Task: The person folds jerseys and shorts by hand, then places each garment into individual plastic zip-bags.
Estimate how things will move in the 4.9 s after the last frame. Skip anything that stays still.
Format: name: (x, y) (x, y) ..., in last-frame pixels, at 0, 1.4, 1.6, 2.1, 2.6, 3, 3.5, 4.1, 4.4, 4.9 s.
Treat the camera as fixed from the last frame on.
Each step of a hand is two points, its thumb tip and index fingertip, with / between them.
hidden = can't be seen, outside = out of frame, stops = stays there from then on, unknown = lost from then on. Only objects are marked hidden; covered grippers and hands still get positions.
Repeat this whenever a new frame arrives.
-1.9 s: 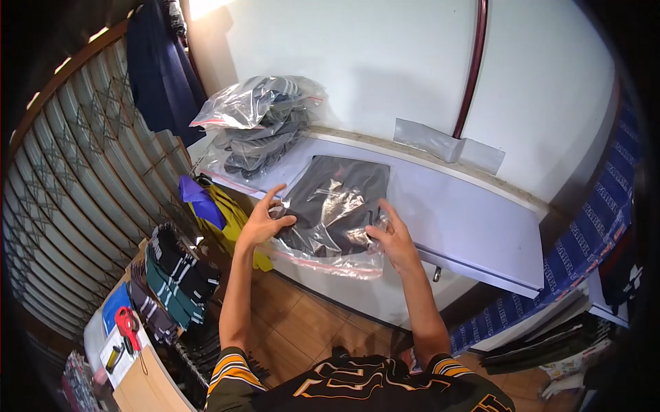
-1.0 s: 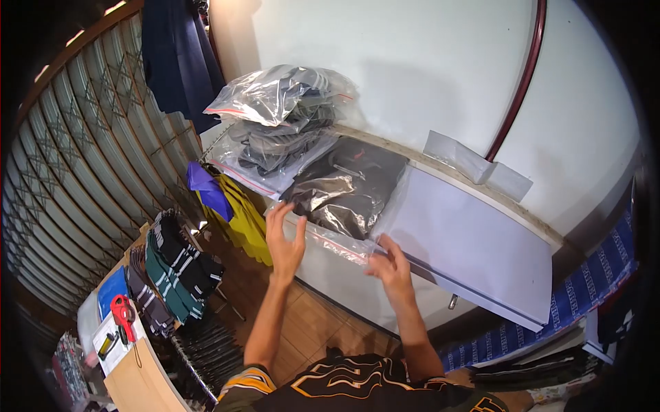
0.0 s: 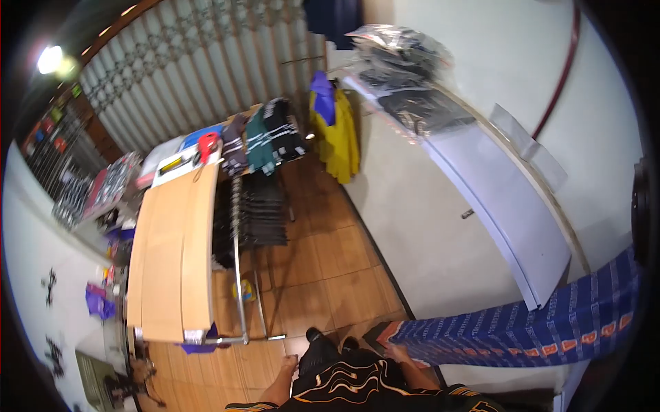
left hand: (297, 353)/(298, 356) outside outside outside outside unknown
right hand: (388, 344)/(386, 346) outside outside outside outside outside unknown

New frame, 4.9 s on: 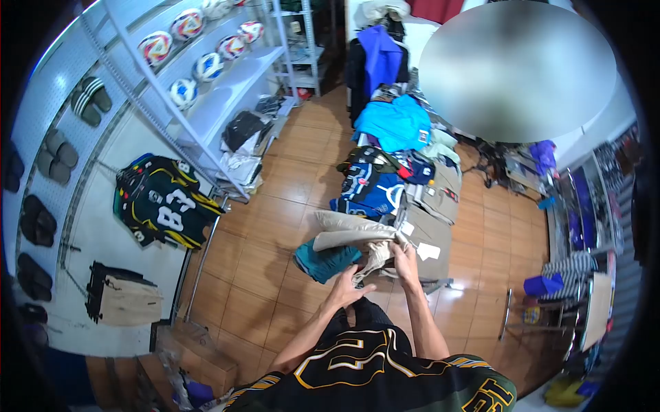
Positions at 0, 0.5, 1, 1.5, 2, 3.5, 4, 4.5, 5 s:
beige shorts: (361, 239) (464, 305) (533, 341) (559, 335) (583, 319) (589, 310) (589, 307) (592, 305) (598, 304)
left hand: (371, 284)/(364, 268) (446, 307)/(445, 301) (551, 312)/(551, 311) (573, 309)/(573, 307) (594, 296)/(594, 295) (565, 227)/(562, 225) (587, 242)/(586, 242) (604, 270)/(604, 272) (603, 297)/(604, 299)
right hand: (391, 243)/(387, 241) (500, 320)/(505, 311) (549, 361)/(549, 361) (561, 362)/(560, 363) (583, 348)/(584, 349) (593, 304)/(594, 313) (594, 304)/(595, 313) (598, 302)/(599, 310) (599, 300)/(600, 306)

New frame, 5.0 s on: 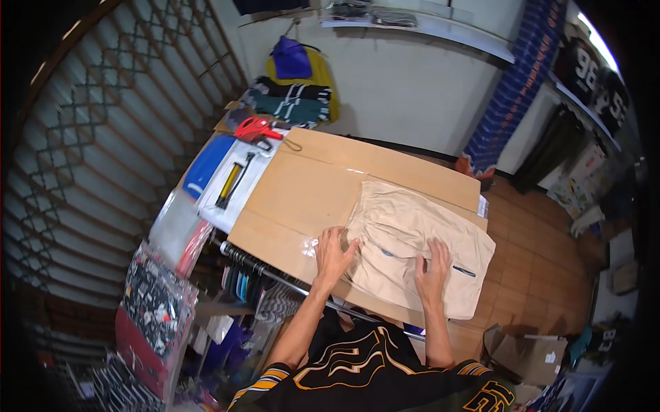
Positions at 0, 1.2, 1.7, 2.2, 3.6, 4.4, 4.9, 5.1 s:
beige shorts: (415, 249) (357, 229) (347, 221) (346, 221) (341, 213) (303, 202) stops
left hand: (357, 242)/(342, 230) (320, 224)/(315, 197) (306, 209)/(306, 188) (306, 208)/(305, 187) (284, 198)/(284, 188) (248, 213)/(249, 208) (254, 208)/(254, 202) (278, 206)/(277, 198)
right hand: (418, 258)/(428, 241) (396, 250)/(418, 241) (384, 239)/(406, 229) (383, 238)/(406, 229) (462, 279)/(438, 246) (302, 229)/(310, 206) (328, 245)/(329, 252) (332, 246)/(332, 249)

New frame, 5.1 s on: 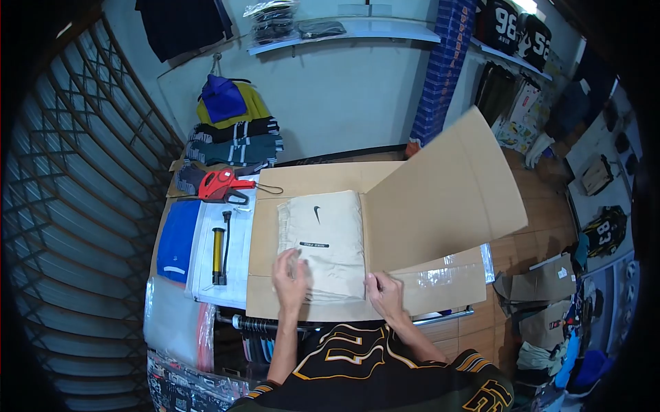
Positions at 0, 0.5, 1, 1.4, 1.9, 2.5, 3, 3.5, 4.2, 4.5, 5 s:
beige shorts: (322, 245) (319, 246) (314, 243) (315, 232) (315, 234) stops
left hand: (297, 261)/(291, 253) (344, 267)/(308, 249) (325, 238)/(291, 225) (334, 227)/(308, 209) (336, 237)/(316, 212) (296, 254)/(289, 246) (209, 319)/(199, 318) (204, 329)/(201, 328) stops
right hand: (371, 276)/(370, 279) (342, 221)/(338, 209) (348, 236)/(356, 221) (398, 252)/(401, 243) (421, 253)/(425, 246) (409, 254)/(416, 244) (387, 232)/(394, 216) (386, 232)/(395, 217) unknown

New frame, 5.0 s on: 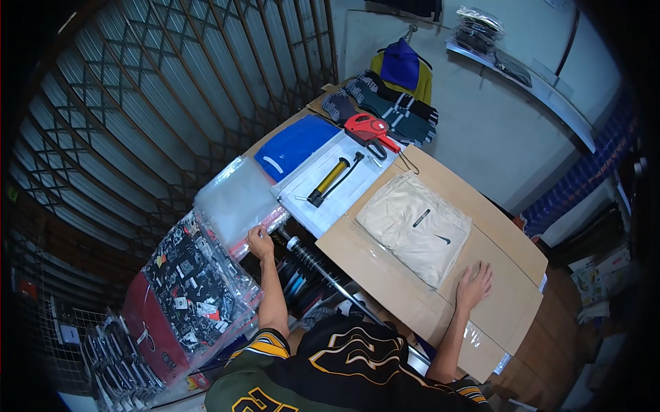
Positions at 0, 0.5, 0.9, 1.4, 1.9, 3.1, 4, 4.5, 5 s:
clear plastic zip-bag: (239, 202) (234, 206) (242, 202) (418, 228) (532, 284) (543, 333) (539, 332) (529, 323) (522, 313)
left hand: (264, 229)/(261, 227) (249, 228)/(246, 228) (264, 215)/(259, 209) (426, 245)/(435, 231) (503, 327)/(518, 320) (548, 290)/(548, 286) (538, 283)/(538, 281) (513, 261)/(515, 259) (495, 250)/(499, 246)
right hand: (469, 270)/(484, 263) (469, 270)/(483, 264) (469, 271)/(483, 264) (474, 280)/(489, 269) (524, 321)/(533, 313) (519, 355)/(519, 357) (506, 353)/(507, 356) (475, 327)/(474, 330) (459, 314)/(461, 315)

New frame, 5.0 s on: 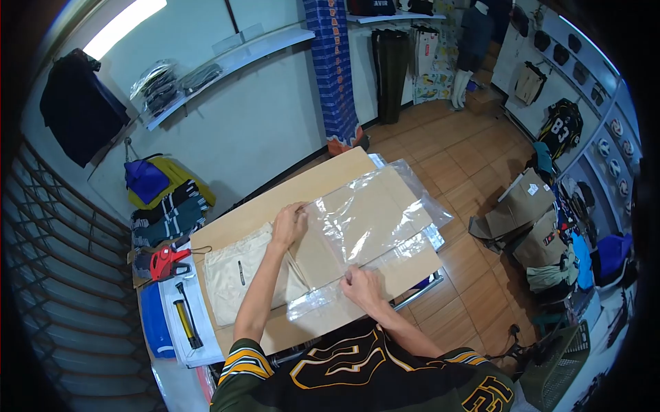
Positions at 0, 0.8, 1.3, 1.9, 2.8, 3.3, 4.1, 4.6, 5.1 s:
beige shorts: (247, 275) (262, 271) (284, 258) (294, 252) (315, 242) (345, 232) (388, 209) stops
left hand: (304, 214)/(303, 207) (300, 262)/(294, 239) (329, 253)/(325, 229) (333, 236)/(324, 214) (321, 278)/(306, 249) (332, 275)/(326, 244) (380, 249)/(370, 217) (340, 254)/(330, 239) (333, 255)/(323, 244)
right hand: (345, 279)/(349, 276) (333, 244)/(337, 241) (331, 242)/(335, 240) (345, 268)/(348, 268) (344, 277)/(349, 277) (359, 275)/(363, 276) (412, 251)/(414, 254) (434, 195)/(443, 190) (416, 196)/(415, 198)

